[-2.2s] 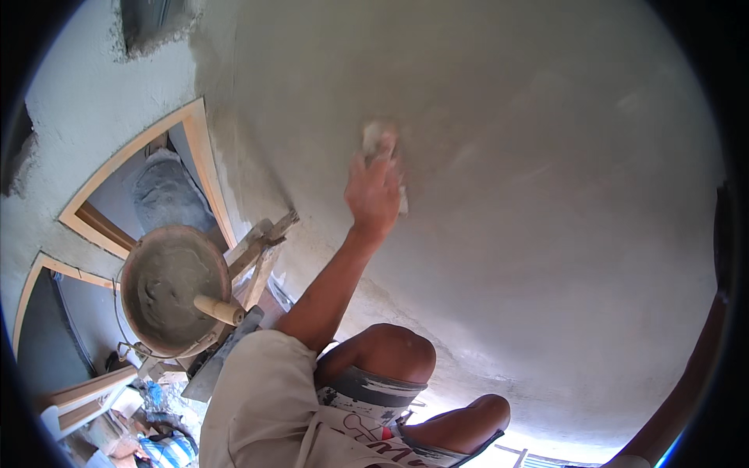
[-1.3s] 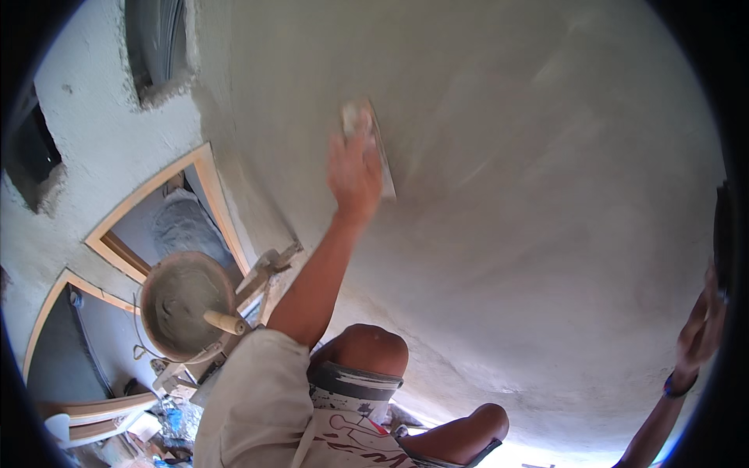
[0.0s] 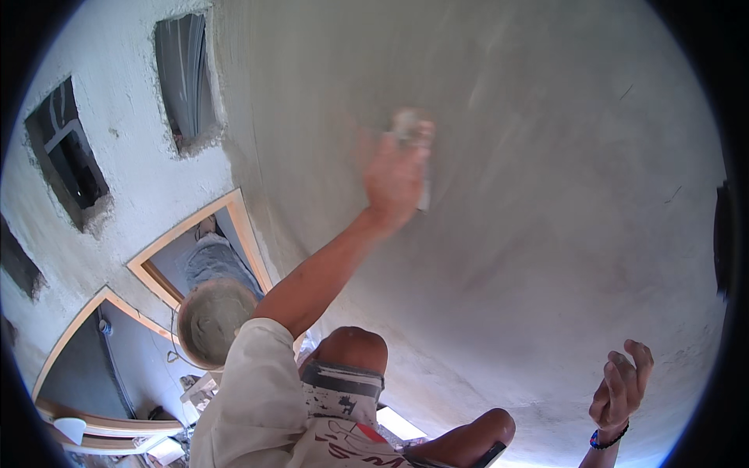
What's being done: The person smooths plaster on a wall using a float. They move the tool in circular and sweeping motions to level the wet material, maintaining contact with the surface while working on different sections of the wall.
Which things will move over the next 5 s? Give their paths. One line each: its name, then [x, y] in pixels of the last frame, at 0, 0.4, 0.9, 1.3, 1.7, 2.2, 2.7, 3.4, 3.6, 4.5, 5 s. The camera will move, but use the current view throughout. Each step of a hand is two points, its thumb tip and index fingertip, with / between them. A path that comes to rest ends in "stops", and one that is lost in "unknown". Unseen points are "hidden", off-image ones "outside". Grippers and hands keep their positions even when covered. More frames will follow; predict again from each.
rectangular plastering float: [410, 157] [417, 119] [475, 99] [447, 73] [395, 40] [610, 143] outside [535, 53] outside outside outside
left hand: [424, 142]/[431, 114] [425, 89]/[425, 64] [473, 57]/[471, 35] [455, 45]/[456, 21] [401, 23]/outside [628, 174]/[614, 134] [495, 106]/[453, 51] [348, 63]/[309, 50] [359, 62]/[320, 49] [410, 87]/[372, 51] [473, 123]/[444, 65]
right hand: [615, 378]/[607, 359] [603, 373]/[599, 358] [553, 375]/[552, 363] [559, 374]/[557, 363] [565, 360]/[564, 349] [605, 198]/[631, 158] outside [542, 46]/[517, 28] outside outside outside

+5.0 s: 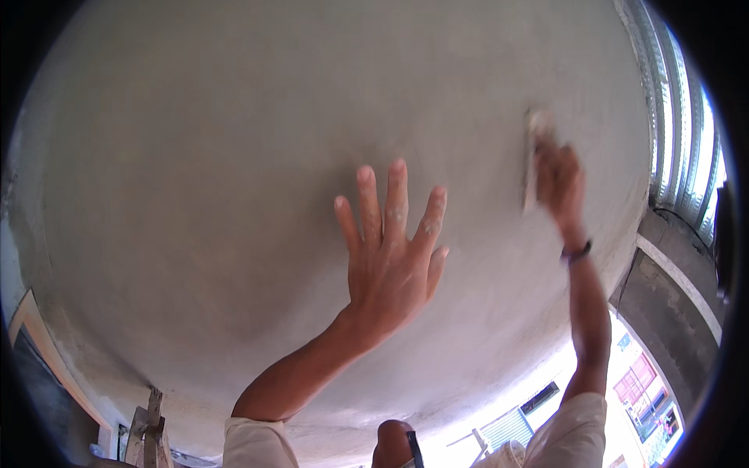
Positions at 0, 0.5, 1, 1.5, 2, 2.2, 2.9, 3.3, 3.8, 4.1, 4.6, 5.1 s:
rectangular plastering float: [540, 158] [478, 164] [567, 109] [566, 70] [553, 86] [600, 134] [545, 147] [553, 145] [531, 240] [489, 271] [526, 295] [539, 307]
left hand: [433, 249]/[436, 192] [431, 246]/[431, 186] [430, 247]/[430, 187] [436, 252]/[440, 192] [428, 264]/[432, 209] [433, 273]/[440, 220] unknown
right hand: [536, 144]/[529, 125] [494, 150]/[486, 132] [570, 99]/[567, 82] [566, 62]/[561, 48] [563, 81]/[560, 67] [601, 121]/[602, 112] [552, 143]/[551, 125] [555, 135]/[553, 117] [530, 242]/[528, 226] [493, 278]/[491, 261] [527, 296]/[527, 284] [537, 305]/[542, 294]

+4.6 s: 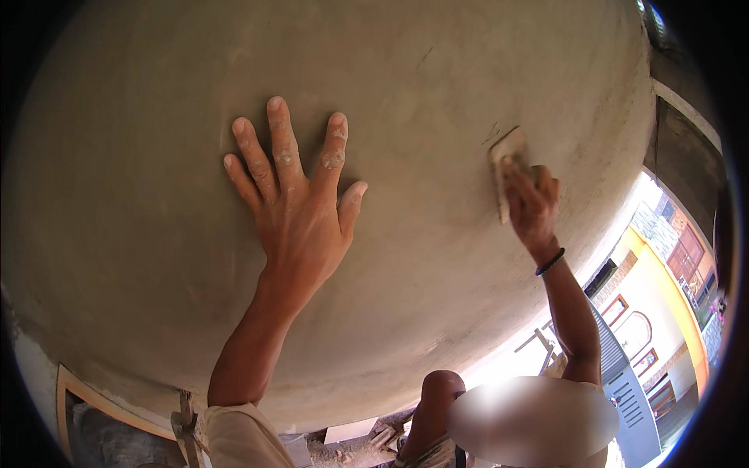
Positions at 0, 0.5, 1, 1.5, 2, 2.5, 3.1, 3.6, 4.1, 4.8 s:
rectangular plastering float: [513, 172] [546, 185] [447, 255] [481, 215] [475, 266] [516, 233] [489, 205] [491, 207] [481, 244] [460, 306]
left hand: [351, 185]/[343, 122] [387, 188]/[381, 132] [275, 135]/[243, 83] [282, 143]/[246, 85] [401, 245]/[422, 198] [406, 247]/[416, 200] [405, 243]/[413, 199] [404, 243]/[415, 203] [405, 239]/[411, 198] [415, 243]/[418, 195]
right hand: [514, 172]/[506, 154] [543, 183]/[545, 165] [449, 259]/[436, 245] [476, 222]/[468, 202] [466, 272]/[465, 256] [511, 236]/[514, 219] [484, 215]/[488, 192] [482, 223]/[480, 203] [467, 262]/[471, 243] [458, 309]/[461, 296]

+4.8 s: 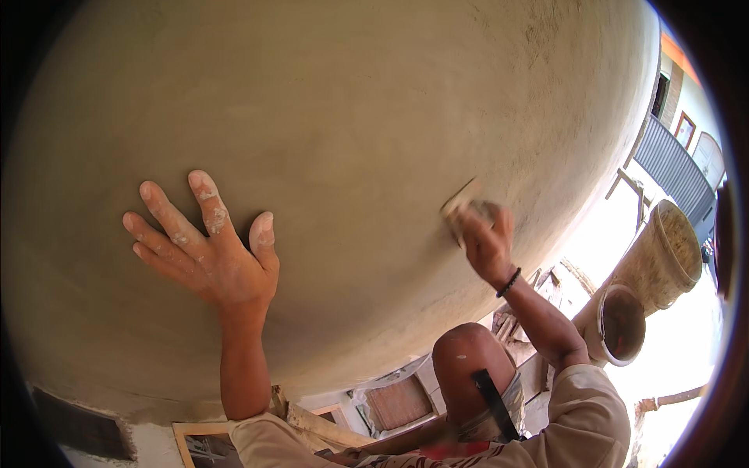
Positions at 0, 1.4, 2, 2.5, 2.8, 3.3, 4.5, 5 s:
rectangular plastering float: [467, 213] [406, 253] [476, 229] [487, 195] [435, 274] [449, 276] [421, 234] [371, 213]
left hand: [267, 210]/[198, 167] [264, 209]/[206, 168] [254, 211]/[201, 171] [259, 203]/[199, 163] [258, 208]/[198, 166] [248, 207]/[185, 163] [262, 211]/[201, 168] [258, 201]/[211, 159]
right hand: [467, 217]/[461, 199] [424, 257]/[409, 243] [472, 233]/[470, 217] [475, 209]/[482, 183] [436, 280]/[429, 269] [447, 281]/[444, 270] [422, 256]/[409, 238] [398, 242]/[371, 229]

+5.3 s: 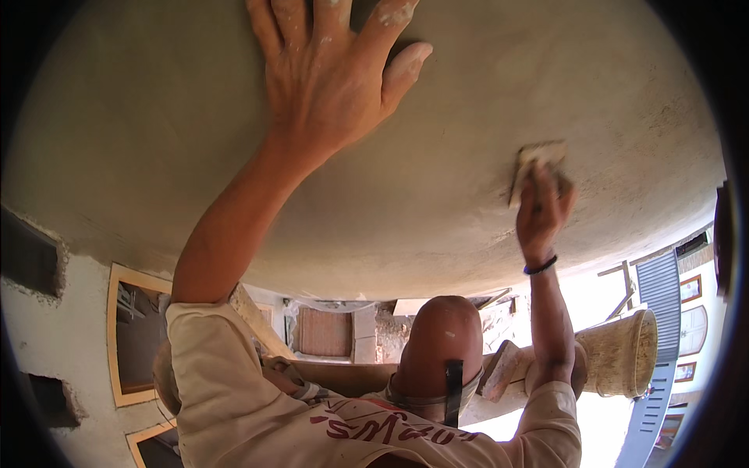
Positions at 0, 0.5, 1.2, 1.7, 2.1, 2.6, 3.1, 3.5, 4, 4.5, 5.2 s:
rectangular plastering float: [538, 174] [475, 128] [281, 170] [242, 210] [254, 200] [289, 188] [270, 121] [272, 115] [195, 93] [181, 96] [197, 88]
left hand: [398, 25]/outside [494, 191]/[476, 142] [316, 188]/[294, 170] [247, 204]/[231, 198] [253, 194]/[234, 183] [304, 187]/[286, 168] [296, 133]/[282, 109] [294, 129]/[279, 98] [226, 99]/[203, 78] [168, 82]/[174, 79] [214, 89]/[204, 59]
right hand: [523, 180]/[529, 162] [505, 164]/[507, 115] [632, 152]/[650, 143] [625, 149]/[637, 138] [633, 141]/[643, 130] [645, 129]/[659, 118] [645, 130]/[658, 118] [646, 129]/[659, 119] [650, 132]/[661, 119] [648, 138]/[660, 123] [642, 132]/[654, 118]

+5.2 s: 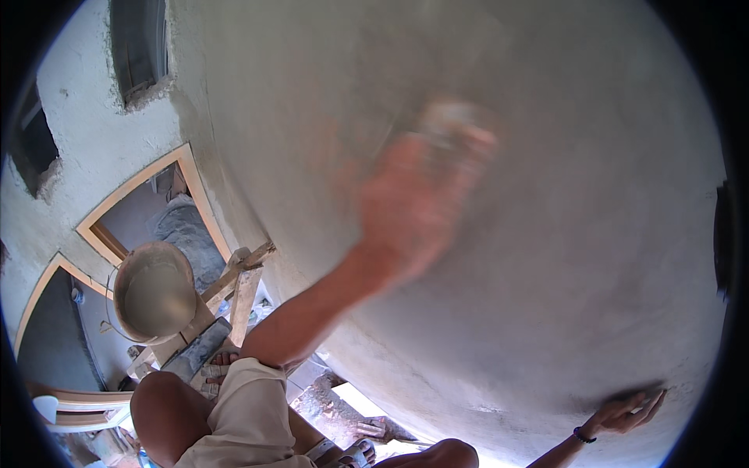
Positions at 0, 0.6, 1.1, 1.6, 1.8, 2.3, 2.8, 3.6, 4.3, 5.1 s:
rectangular plastering float: [448, 150] [439, 143] [363, 152] [336, 234] [391, 304] [371, 314] [351, 308] [372, 308] [355, 249] [294, 256]
left hand: [459, 167]/[475, 137] [444, 162]/[458, 122] [372, 148]/[369, 124] [331, 218]/[320, 198] [396, 299]/[390, 281] [362, 305]/[354, 296] [337, 299]/[332, 293] [361, 294]/[349, 282] [354, 245]/[345, 227] [283, 245]/[283, 244]
right hand: [646, 397]/[662, 390] [646, 395]/[661, 388] [643, 394]/[658, 383] [638, 395]/[657, 384] [637, 394]/[656, 383] [642, 392]/[660, 377] [639, 396]/[659, 377] [638, 395]/[659, 377] [642, 396]/[661, 379] [643, 367]/[662, 348]

